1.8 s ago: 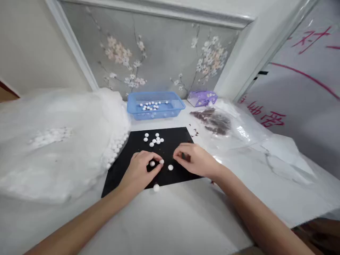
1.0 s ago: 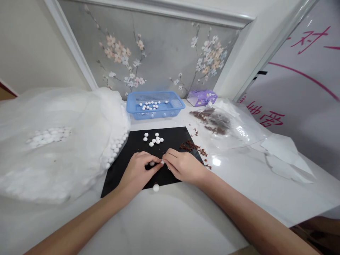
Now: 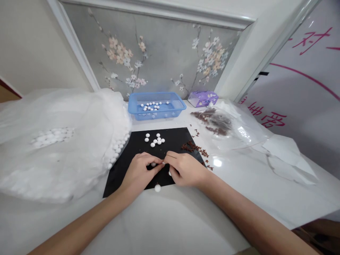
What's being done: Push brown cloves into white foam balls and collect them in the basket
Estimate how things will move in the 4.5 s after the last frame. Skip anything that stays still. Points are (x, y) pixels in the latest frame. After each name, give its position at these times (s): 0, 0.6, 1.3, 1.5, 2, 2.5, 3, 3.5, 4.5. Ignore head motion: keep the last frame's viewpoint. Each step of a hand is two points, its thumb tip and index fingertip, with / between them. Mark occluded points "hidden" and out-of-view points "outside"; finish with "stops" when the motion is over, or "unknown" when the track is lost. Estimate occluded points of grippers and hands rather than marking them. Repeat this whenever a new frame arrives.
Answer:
white foam ball: (170, 174) (168, 171) (166, 168) (164, 165) (161, 166) (165, 166) (168, 166) (166, 164) (165, 163)
left hand: (163, 163)/(164, 164) (164, 163)/(160, 162) (161, 161)/(163, 160) (161, 160)/(163, 161) (167, 174)/(173, 161) (163, 170)/(169, 169) (165, 166)/(170, 161) (166, 166)/(165, 165) (166, 165)/(164, 166)
right hand: (172, 167)/(167, 170) (170, 167)/(165, 169) (171, 172)/(167, 167) (168, 168)/(165, 166) (167, 146)/(162, 137) (171, 147)/(166, 144) (180, 160)/(175, 159) (176, 157)/(173, 161) (172, 164)/(167, 168)

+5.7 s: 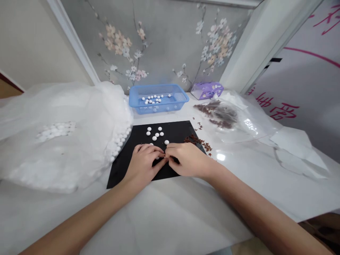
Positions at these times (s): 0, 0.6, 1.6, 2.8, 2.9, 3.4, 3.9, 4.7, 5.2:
white foam ball: (164, 157) (162, 157) (159, 160) stops
white foam ball: (167, 142) (167, 142) (167, 142) (167, 142) (167, 142) (165, 156) stops
left hand: (167, 157)/(165, 160) (160, 158)/(159, 159) (153, 159)/(162, 156) (168, 159)/(167, 151) (167, 159)/(168, 154) (165, 157)/(164, 156) stops
right hand: (172, 158)/(169, 163) (194, 154)/(189, 157) (187, 166)/(185, 167) (173, 142)/(174, 144) (172, 144)/(173, 145) (166, 152)/(168, 156) (168, 153)/(168, 157) (173, 158)/(170, 161) (173, 142)/(169, 144)

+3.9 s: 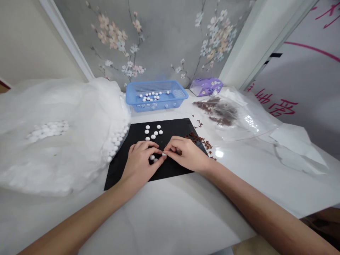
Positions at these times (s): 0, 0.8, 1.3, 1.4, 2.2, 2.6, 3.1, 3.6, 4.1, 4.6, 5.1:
white foam ball: (164, 154) (164, 154) (162, 154) (162, 155) (164, 164) stops
white foam ball: (160, 132) (160, 132) (160, 132) (160, 132) (160, 132) (168, 144) (167, 144) (166, 155) (164, 155) stops
left hand: (164, 155)/(162, 156) (165, 156)/(163, 157) (163, 156)/(161, 157) (162, 156)/(160, 157) (161, 155)/(161, 150) (168, 163)/(173, 148) (161, 152)/(162, 150) (163, 156)/(166, 152) (163, 156)/(163, 156) stops
right hand: (168, 152)/(168, 156) (172, 157)/(170, 161) (173, 141)/(168, 143) (173, 136)/(169, 136) (178, 149)/(174, 147) (195, 157)/(194, 159) (172, 142)/(171, 145) (167, 144)/(168, 146) (165, 143)/(165, 145) (168, 145)/(160, 145) (166, 147)/(162, 147)

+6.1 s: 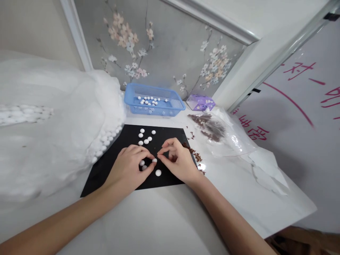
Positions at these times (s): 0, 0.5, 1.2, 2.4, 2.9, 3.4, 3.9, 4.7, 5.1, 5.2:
white foam ball: (146, 142) (146, 142) (146, 142) (146, 142) (162, 145) (159, 159) (170, 188) (157, 166) stops
left hand: (155, 162)/(154, 161) (155, 161)/(153, 161) (155, 160)/(153, 163) (154, 161)/(153, 162) (151, 161)/(151, 158) (160, 164)/(160, 158) (168, 189)/(171, 187) (157, 166)/(156, 167) stops
right hand: (161, 157)/(163, 149) (161, 159)/(161, 154) (162, 161)/(163, 156) (163, 147)/(153, 138) (162, 149)/(162, 147) (162, 161)/(160, 164) (191, 173)/(191, 174) (162, 158)/(161, 161) (162, 162)/(159, 165) (162, 162)/(159, 166)

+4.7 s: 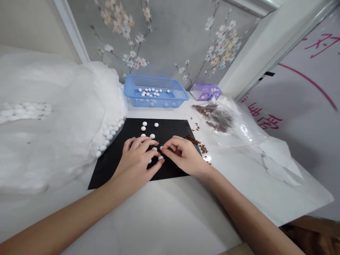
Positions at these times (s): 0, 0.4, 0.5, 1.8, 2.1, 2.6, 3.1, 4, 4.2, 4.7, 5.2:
right hand: (165, 150)/(164, 154) (165, 154)/(163, 157) (165, 154)/(163, 158) (172, 163)/(165, 167) (171, 165)/(165, 169) (174, 158)/(164, 164) (174, 160)/(164, 166) (173, 158)/(163, 160) (173, 159)/(164, 162) (172, 162)/(167, 169) (172, 156)/(165, 160)

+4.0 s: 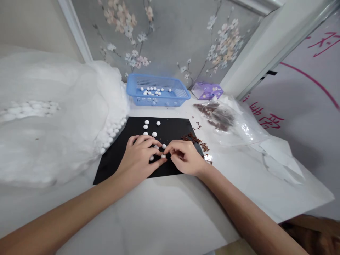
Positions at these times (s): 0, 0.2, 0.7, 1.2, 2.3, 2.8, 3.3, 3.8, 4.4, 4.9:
white foam ball: (163, 156) (163, 156) (163, 155) (163, 155) (156, 153) hidden hidden hidden hidden hidden
white foam ball: (155, 134) (155, 134) (155, 134) (155, 134) hidden (162, 146) (174, 171) (169, 161) (166, 157) (166, 156)
brown clove: hidden hidden hidden hidden hidden hidden hidden (187, 135) (170, 150) (175, 143)
left hand: (165, 157)/(163, 158) (166, 157)/(163, 158) (167, 157)/(162, 158) (166, 158)/(162, 159) (156, 154)/(155, 153) (161, 150)/(158, 148) (172, 174)/(174, 170) (168, 163)/(167, 163) (165, 159)/(164, 159) (166, 159)/(164, 160)
right hand: (174, 155)/(165, 157) (175, 156)/(166, 159) (174, 159)/(169, 166) (174, 153)/(167, 157) (153, 134)/(153, 134) (161, 145)/(164, 147) (196, 139)/(199, 143) (191, 135)/(191, 140) (171, 146)/(173, 152) (178, 137)/(178, 142)

